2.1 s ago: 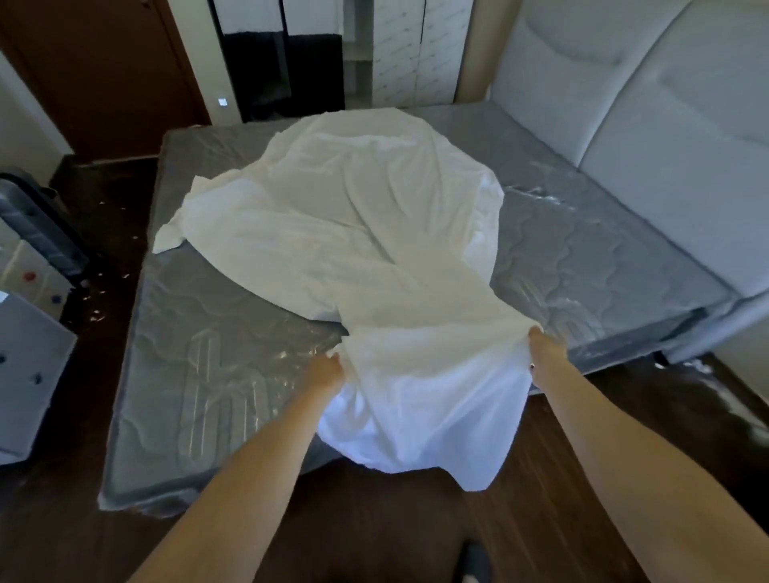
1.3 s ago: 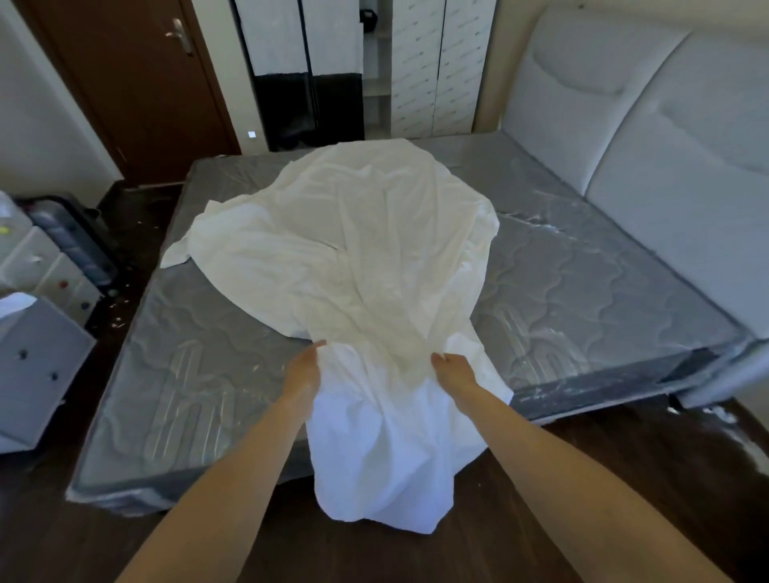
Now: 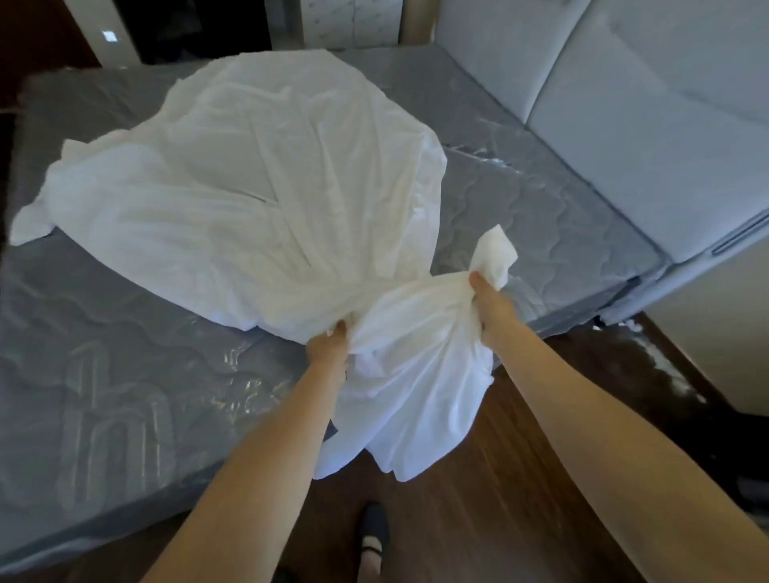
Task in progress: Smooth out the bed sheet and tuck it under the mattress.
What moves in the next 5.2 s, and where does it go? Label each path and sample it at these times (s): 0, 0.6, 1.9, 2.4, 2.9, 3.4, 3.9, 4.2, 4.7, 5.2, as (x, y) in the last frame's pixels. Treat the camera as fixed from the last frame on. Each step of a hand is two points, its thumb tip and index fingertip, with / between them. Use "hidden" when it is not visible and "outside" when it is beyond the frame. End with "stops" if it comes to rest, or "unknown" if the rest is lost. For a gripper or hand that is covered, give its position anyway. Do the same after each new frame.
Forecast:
white bed sheet: (306, 234) (283, 225) outside (275, 261) (275, 261) (275, 261) (275, 261) (290, 281) (320, 237) (335, 223)
left hand: (345, 320)/(342, 338) (231, 226)/(234, 242) outside outside (208, 357)/(214, 359) (440, 284)/(437, 274) (447, 294)/(417, 282) (422, 279)/(409, 281) (487, 219)/(489, 215) (526, 186)/(528, 206)
right hand: (466, 273)/(464, 288) (351, 215)/(339, 220) outside outside (294, 374)/(298, 375) (502, 291)/(497, 288) (472, 281)/(465, 281) (474, 269)/(465, 267) (487, 228)/(497, 218) (538, 208)/(531, 213)

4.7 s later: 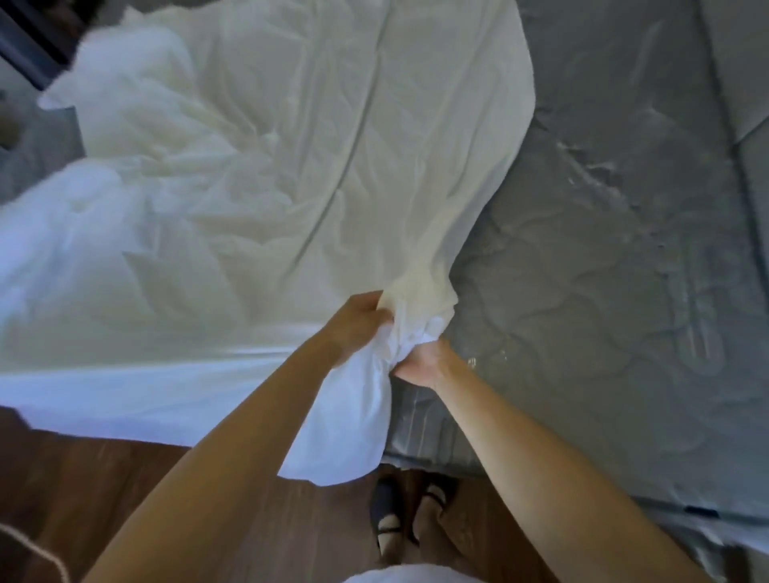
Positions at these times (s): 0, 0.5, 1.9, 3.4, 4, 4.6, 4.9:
white bed sheet: (276, 210) (281, 203) (328, 260) (525, 318) (531, 328) (566, 339) (561, 324)
left hand: (387, 317)/(405, 311) (446, 311)/(422, 350) outside/(762, 510) outside outside outside outside
right hand: (378, 332)/(385, 331) (440, 365)/(443, 359) outside outside outside outside outside

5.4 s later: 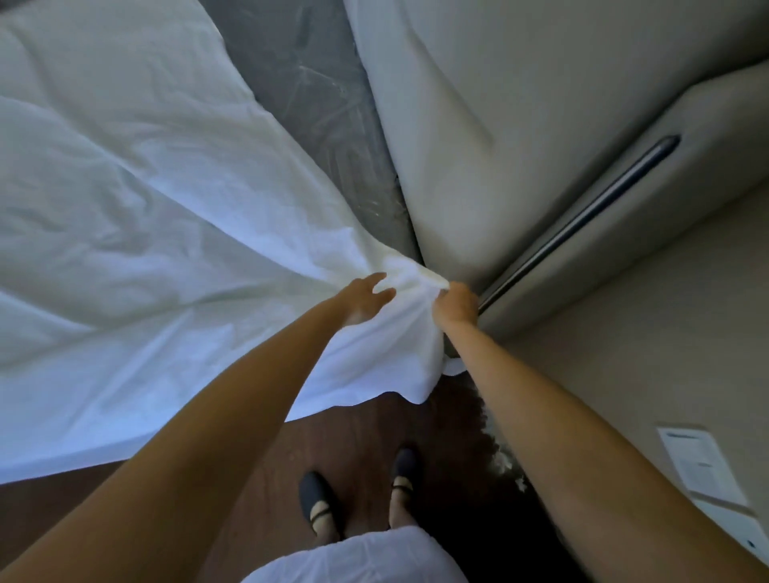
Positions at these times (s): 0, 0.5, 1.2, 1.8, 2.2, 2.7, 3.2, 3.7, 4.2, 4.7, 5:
white bed sheet: (168, 246) (105, 217) (105, 217) (105, 217) (105, 217) (105, 217) (105, 217) (105, 217) outside outside outside
left hand: (394, 287)/(383, 272) (104, 367)/(117, 356) outside outside outside outside outside outside outside outside outside
right hand: (440, 294)/(443, 290) (160, 340)/(165, 343) outside outside outside outside outside outside outside outside outside

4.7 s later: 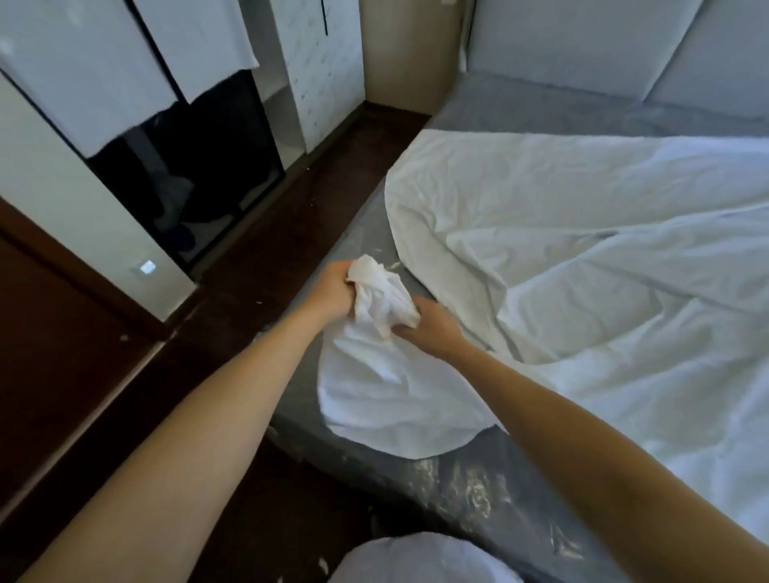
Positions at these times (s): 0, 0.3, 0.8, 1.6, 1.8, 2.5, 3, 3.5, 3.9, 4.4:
white bed sheet: (595, 276) (520, 235) (416, 197) (197, 256) (175, 244) (166, 155) (168, 142) (180, 132) (212, 150) (535, 312)
left hand: (365, 277)/(375, 283) (319, 206)/(326, 217) (287, 261)/(292, 256) (129, 356)/(143, 365) (106, 349)/(118, 361) (154, 204)/(160, 212) (89, 249)/(117, 245) (171, 222)/(168, 230) (128, 215)/(154, 213) (157, 238)/(192, 247)
right hand: (392, 329)/(408, 311) (369, 260)/(377, 258) (325, 319)/(339, 314) (52, 449)/(59, 450) (54, 421)/(79, 416) (59, 316)/(63, 311) (99, 260)/(109, 254) (50, 271)/(60, 251) (110, 297)/(111, 298) (133, 307)/(150, 308)

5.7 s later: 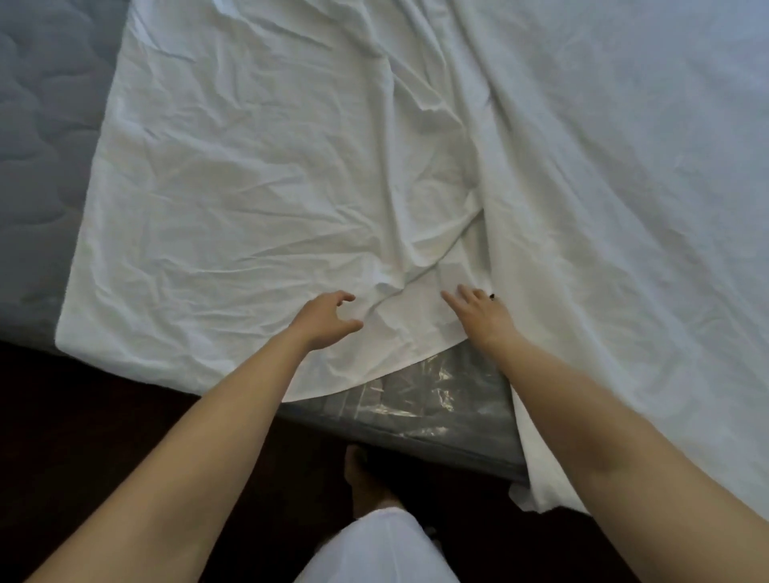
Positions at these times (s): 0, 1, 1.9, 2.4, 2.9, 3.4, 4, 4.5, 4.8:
white bed sheet: (433, 180) (397, 103) (226, 119) (123, 150) (48, 187) outside (18, 193) outside (38, 143)
left hand: (362, 321)/(350, 294) (10, 258)/(30, 236) outside outside outside outside outside outside outside
right hand: (471, 316)/(447, 285) (163, 268)/(207, 228) outside outside outside outside outside outside outside

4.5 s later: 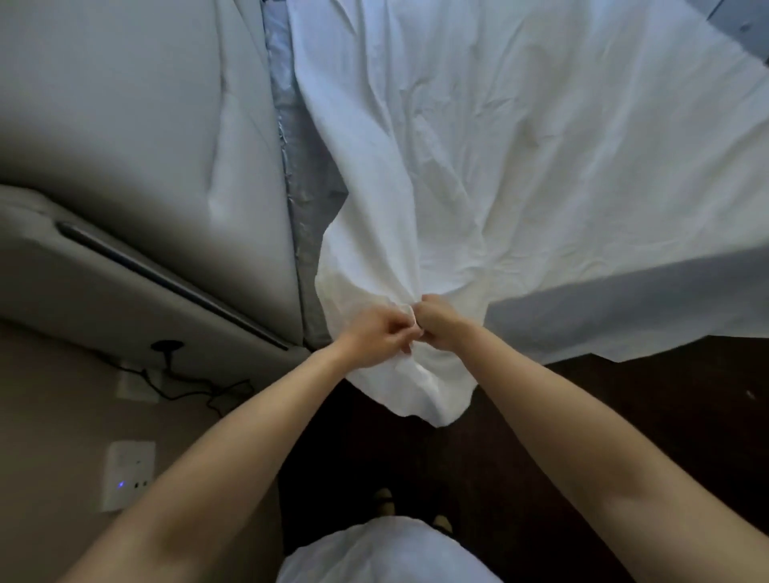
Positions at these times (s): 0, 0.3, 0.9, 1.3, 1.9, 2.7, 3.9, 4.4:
white bed sheet: (511, 162) (519, 156) (471, 186) (489, 165) stops
left hand: (416, 328)/(410, 344) (355, 282)/(333, 311) (251, 372)/(259, 371) (272, 405)/(251, 388) (514, 249)/(510, 255) outside outside outside
right hand: (399, 322)/(397, 322) (395, 316)/(399, 325) (402, 368)/(406, 371) (400, 377)/(404, 381) (576, 276)/(570, 281) outside outside outside

